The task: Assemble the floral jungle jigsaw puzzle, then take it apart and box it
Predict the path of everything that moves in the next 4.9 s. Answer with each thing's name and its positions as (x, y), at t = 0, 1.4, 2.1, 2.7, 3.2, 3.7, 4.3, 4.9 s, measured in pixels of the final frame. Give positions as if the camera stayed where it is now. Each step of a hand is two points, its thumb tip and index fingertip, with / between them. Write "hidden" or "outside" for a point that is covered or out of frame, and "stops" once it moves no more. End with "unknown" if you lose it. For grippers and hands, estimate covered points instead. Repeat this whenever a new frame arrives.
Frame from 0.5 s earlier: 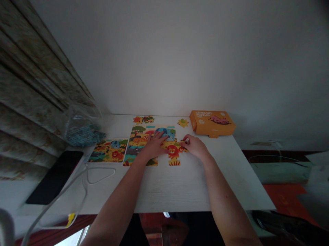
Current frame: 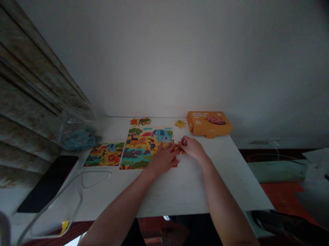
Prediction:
yellow puzzle piece: (180, 124) (182, 125) (177, 136) (161, 155) (159, 159) (159, 160) stops
left hand: (177, 160)/(181, 152) (182, 129)/(180, 121) (173, 136)/(175, 129) (150, 140)/(153, 136) (156, 146)/(157, 147) (156, 149)/(158, 148) (156, 149)/(158, 148) (165, 154)/(166, 144)
right hand: (177, 144)/(181, 145) (187, 133)/(187, 135) (178, 134)/(178, 133) (162, 155)/(161, 150) (161, 159)/(159, 154) (160, 162)/(159, 154) (160, 162)/(157, 155) (176, 139)/(179, 140)

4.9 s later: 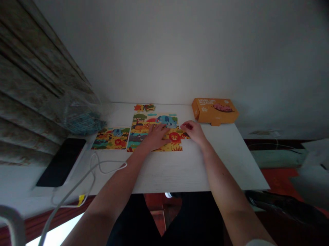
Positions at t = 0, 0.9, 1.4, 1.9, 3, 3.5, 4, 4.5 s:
orange-red puzzle piece: (138, 108) (138, 108) (138, 107) hidden (174, 124) (187, 120) (189, 140) (186, 143)
left hand: (169, 140)/(170, 130) (165, 142)/(168, 131) (146, 110)/(141, 105) unknown
right hand: (180, 125)/(183, 127) (174, 126)/(181, 130) (171, 133)/(173, 132) (170, 132)/(173, 131) (174, 125)/(173, 122) (186, 118)/(188, 116) (189, 141)/(189, 138) (187, 142)/(185, 137)

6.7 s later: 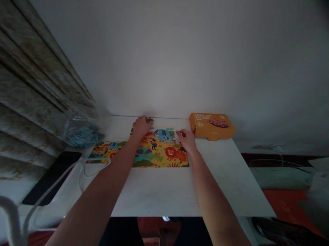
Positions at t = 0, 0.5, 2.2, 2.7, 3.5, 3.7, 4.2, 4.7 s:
brown and green patterned puzzle piece: (149, 122) (150, 121) hidden (180, 137) (179, 138) stops
green treetop puzzle piece: hidden hidden (147, 120) (147, 120) (147, 120) (147, 120) (149, 120) (167, 128)
left hand: (152, 122)/(147, 120) (151, 123)/(148, 119) (173, 148)/(173, 149) (171, 147)/(174, 142) (172, 147)/(178, 142) (165, 138)/(168, 134) (150, 124)/(146, 118) (166, 129)/(164, 128)

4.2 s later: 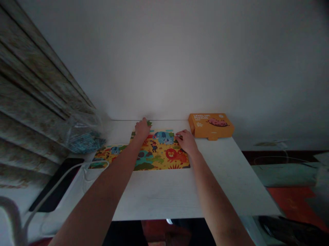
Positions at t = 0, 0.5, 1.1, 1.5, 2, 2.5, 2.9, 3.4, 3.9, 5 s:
jungle animal jigsaw puzzle: (158, 150) (158, 150) (158, 150) (158, 150) (158, 150) (158, 150) (158, 150) (158, 150) (159, 151) (158, 158)
green treetop puzzle piece: (149, 124) (166, 130) (167, 136) (181, 128) (178, 132) (177, 134) (176, 133) hidden hidden (225, 178)
left hand: (149, 127)/(146, 122) (165, 131)/(163, 131) (169, 140)/(165, 140) (171, 149)/(171, 141) (174, 152)/(172, 142) (174, 152)/(172, 142) (175, 152)/(171, 142) (175, 149)/(170, 138) (174, 147)/(170, 138) (147, 177)/(148, 167)
right hand: (176, 136)/(175, 136) (179, 128)/(176, 133) (171, 139)/(171, 138) (184, 127)/(184, 124) (182, 129)/(180, 128) (178, 134)/(176, 131) (178, 135)/(175, 131) (173, 134)/(172, 130) (171, 136)/(169, 130) (167, 158)/(174, 147)

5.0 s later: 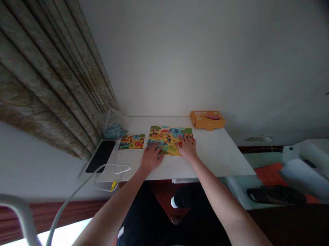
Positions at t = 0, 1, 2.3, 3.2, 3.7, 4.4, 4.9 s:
jungle animal jigsaw puzzle: (170, 140) (201, 149) (194, 150) (172, 152) (172, 155) (172, 156) (172, 158)
left hand: (163, 154)/(162, 148) (171, 167)/(173, 158) (170, 163)/(171, 155) (162, 140)/(160, 136) (164, 135)/(158, 134) (164, 128)/(161, 132) (163, 132)/(162, 129)
right hand: (176, 142)/(180, 135) (209, 151)/(210, 144) (202, 150)/(212, 145) (179, 139)/(180, 134) (176, 134)/(180, 135) (176, 127)/(179, 130) (178, 129)/(177, 129)

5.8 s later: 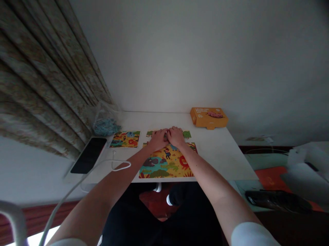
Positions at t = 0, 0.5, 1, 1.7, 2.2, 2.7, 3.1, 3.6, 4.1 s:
puzzle strip with orange animals: hidden hidden hidden hidden (151, 148) (152, 142) (152, 141) stops
puzzle strip with blue elephant: hidden hidden hidden (180, 147) (181, 147) (188, 142) stops
left hand: (168, 140)/(169, 131) (166, 132)/(167, 123) (162, 142)/(161, 137) (163, 145)/(159, 140) (162, 141)/(157, 142) (163, 135)/(158, 141) (163, 130)/(158, 136) (158, 148)/(160, 143) (166, 145)/(167, 143)
right hand: (168, 131)/(169, 133) (176, 120)/(173, 129) (180, 139)/(181, 138) (177, 143)/(182, 142) (179, 136)/(182, 140) (171, 141)/(172, 139) (161, 154)/(164, 145) (160, 144)/(165, 143) (171, 142)/(170, 143)

